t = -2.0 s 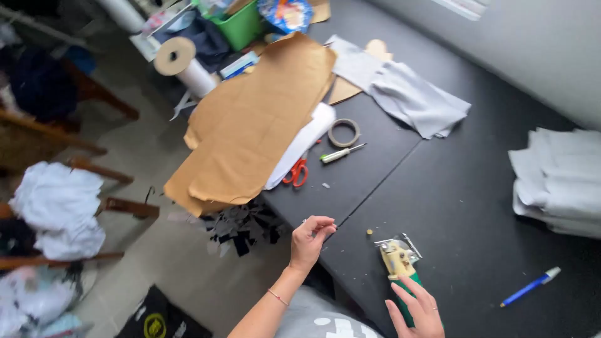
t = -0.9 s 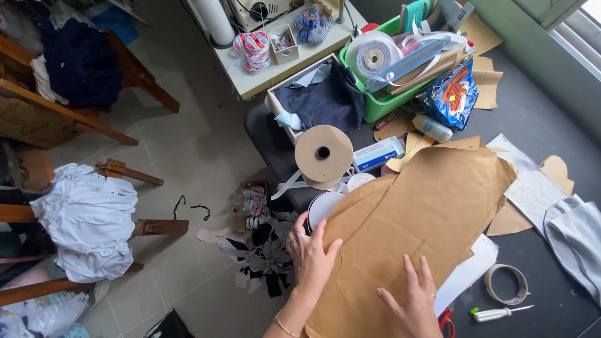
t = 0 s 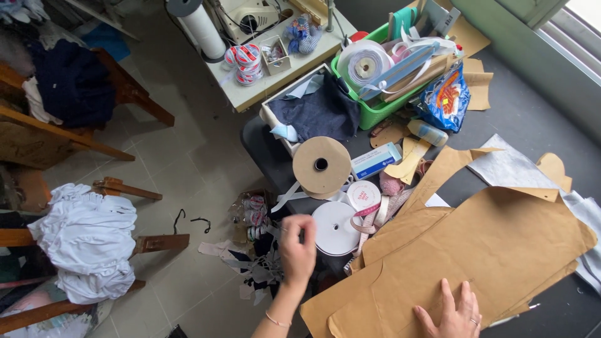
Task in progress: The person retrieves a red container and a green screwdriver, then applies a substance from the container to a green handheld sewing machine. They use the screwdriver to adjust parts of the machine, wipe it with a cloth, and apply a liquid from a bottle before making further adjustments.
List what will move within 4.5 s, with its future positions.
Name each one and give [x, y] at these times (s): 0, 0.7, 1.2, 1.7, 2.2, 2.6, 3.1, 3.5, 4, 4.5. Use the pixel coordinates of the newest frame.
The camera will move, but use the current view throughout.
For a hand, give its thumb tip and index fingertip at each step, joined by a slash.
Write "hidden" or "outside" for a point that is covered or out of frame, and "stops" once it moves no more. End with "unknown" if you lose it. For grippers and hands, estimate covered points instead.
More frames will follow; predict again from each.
stack of brown paper patterns: [460, 266] [460, 249] stops
white wooden crate: [305, 113] [303, 117] [278, 132] [287, 125] stops
left hand: [311, 222]/[311, 222] [294, 154]/[295, 140] [277, 163]/[277, 152] [311, 140]/[310, 129] [268, 109]/[287, 91] [214, 296]/[226, 283] outside [22, 273]/[39, 269] [25, 165]/[27, 162] [93, 38]/[98, 40]
right hand: [416, 309]/[445, 282] [413, 305]/[444, 281] [412, 305]/[442, 279] [410, 303]/[441, 280] [407, 302]/[439, 280] [399, 308]/[428, 279] outside [119, 278]/[124, 269] [117, 161]/[116, 158] [147, 69]/[151, 64]

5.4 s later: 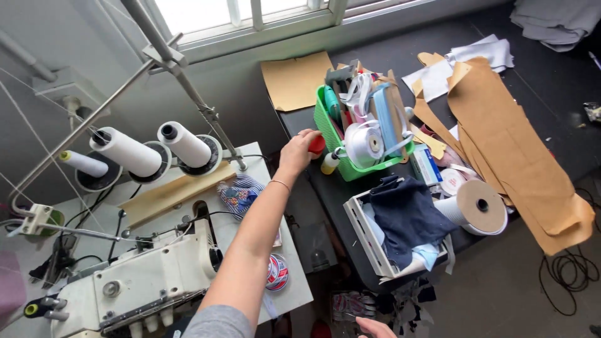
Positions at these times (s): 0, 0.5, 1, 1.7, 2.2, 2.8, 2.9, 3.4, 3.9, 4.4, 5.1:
navy blue cloth: [408, 218] [408, 218] [408, 218] [408, 218] [408, 218] [408, 218] [408, 218] [408, 218] [408, 218] [408, 200] [432, 200]
red jar: [316, 147] [344, 321] outside outside outside outside outside outside outside [358, 313] [358, 304]
red jar lid: [316, 144] [341, 322] outside outside outside outside outside outside outside [358, 315] [357, 306]
left hand: [316, 157]/[320, 134] outside/[345, 309] outside outside outside outside outside outside outside/[378, 326] [370, 337]/[366, 293] [370, 327]/[364, 284]
right hand: [360, 334]/[358, 316] [341, 337]/[363, 285] outside outside outside outside outside outside/[364, 335] [403, 255]/[408, 237] [403, 234]/[401, 208] [431, 237]/[437, 209]

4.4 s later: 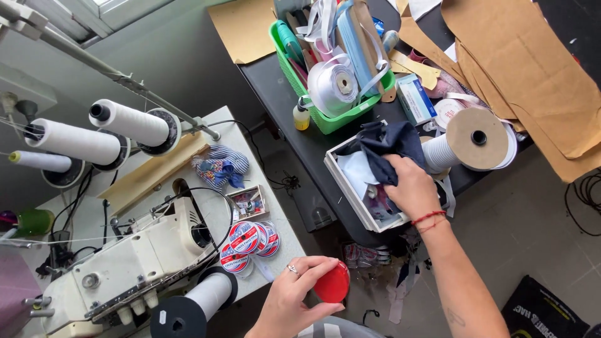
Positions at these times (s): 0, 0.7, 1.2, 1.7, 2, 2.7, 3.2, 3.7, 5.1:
white wooden crate: [374, 183] [374, 183] [374, 183] [369, 178] [362, 198] [365, 190] [376, 172] stops
navy blue cloth: [393, 147] [409, 146] [374, 154] [376, 160] stops
red jar: [332, 281] [332, 271] [343, 275] [352, 279] [355, 295] [346, 281] [307, 265] [305, 295] [405, 128]
red jar lid: [331, 284] [330, 274] [339, 277] [347, 279] [350, 297] [343, 284] [304, 266] [299, 298] [400, 132]
small yellow cardboard pattern piece: [414, 69] [414, 69] [414, 69] [414, 69] [414, 69] [414, 69] [414, 69] [414, 69] [427, 31]
right hand: [390, 186]/[385, 158] [418, 187]/[422, 154] [380, 200]/[373, 192] [385, 246]/[379, 222] [363, 258]/[371, 250] [360, 247]/[367, 237] [369, 222]/[375, 211] [440, 273]/[440, 262] [418, 52]/[408, 52]

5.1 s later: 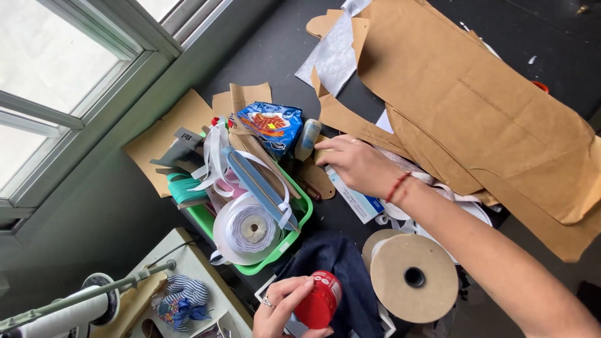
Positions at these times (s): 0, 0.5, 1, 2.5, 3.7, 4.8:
red jar: [319, 298] [318, 301] [331, 309] [331, 317] outside outside
red jar lid: [313, 308] [312, 312] [324, 319] [325, 325] outside outside
blue snack bag: [270, 125] [253, 97] [264, 100] stops
small yellow cardboard pattern piece: [324, 150] [334, 158] [344, 165] stops
left hand: [331, 322]/[313, 279] [321, 314]/[307, 287] [337, 334]/[328, 289] outside/[325, 300] outside outside
right hand: [330, 163]/[319, 165] [305, 128]/[268, 125] [405, 203]/[406, 170] [444, 165]/[441, 153] outside outside

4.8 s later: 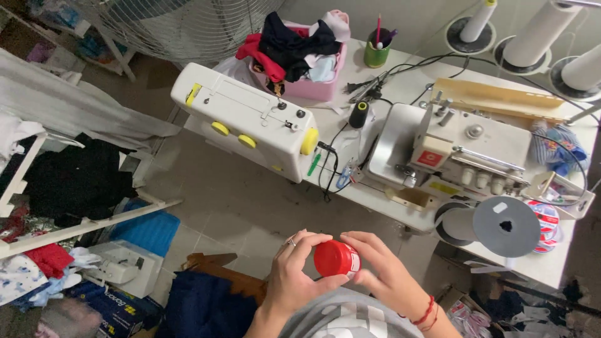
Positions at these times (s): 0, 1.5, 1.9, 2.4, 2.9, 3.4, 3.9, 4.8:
red jar: [340, 259] [358, 214] outside outside hidden hidden hidden hidden
red jar lid: [329, 259] [349, 212] outside outside outside hidden outside hidden
green screwdriver: [315, 163] [414, 183] outside hidden hidden hidden hidden hidden
left hand: [348, 276]/[328, 240] [358, 229]/[352, 195] outside outside outside unknown
right hand: [356, 277]/[343, 239] [390, 206]/[380, 201] outside outside unknown

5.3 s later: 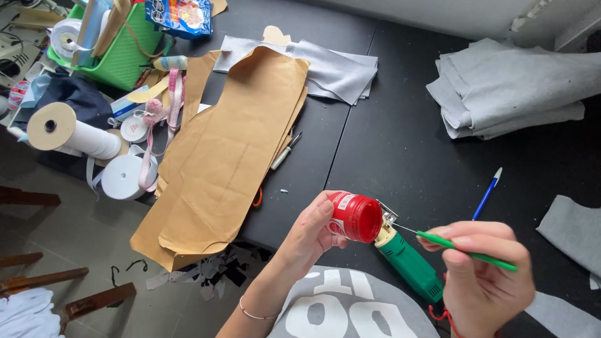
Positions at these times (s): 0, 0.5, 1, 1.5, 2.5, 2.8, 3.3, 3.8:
red jar: [354, 216] [355, 221] [353, 221] [351, 225] [355, 230] [357, 233] [346, 223] [326, 217]
green screwdriver: [455, 247] [414, 234] [414, 225] [407, 246] [402, 248] [405, 246] [429, 232] [419, 228]
left hand: [333, 204]/[351, 200] [335, 203]/[354, 210] [333, 202]/[352, 210] [333, 206]/[353, 207] [336, 211]/[355, 208] [337, 215]/[354, 208] [327, 206]/[347, 205] [303, 206]/[324, 202]
right hand: [453, 250]/[460, 244] [407, 238]/[410, 226] [410, 225]/[405, 219] [397, 248]/[403, 238] [389, 253]/[396, 240] [395, 244]/[399, 236] [442, 222]/[432, 223] [429, 222]/[424, 223]

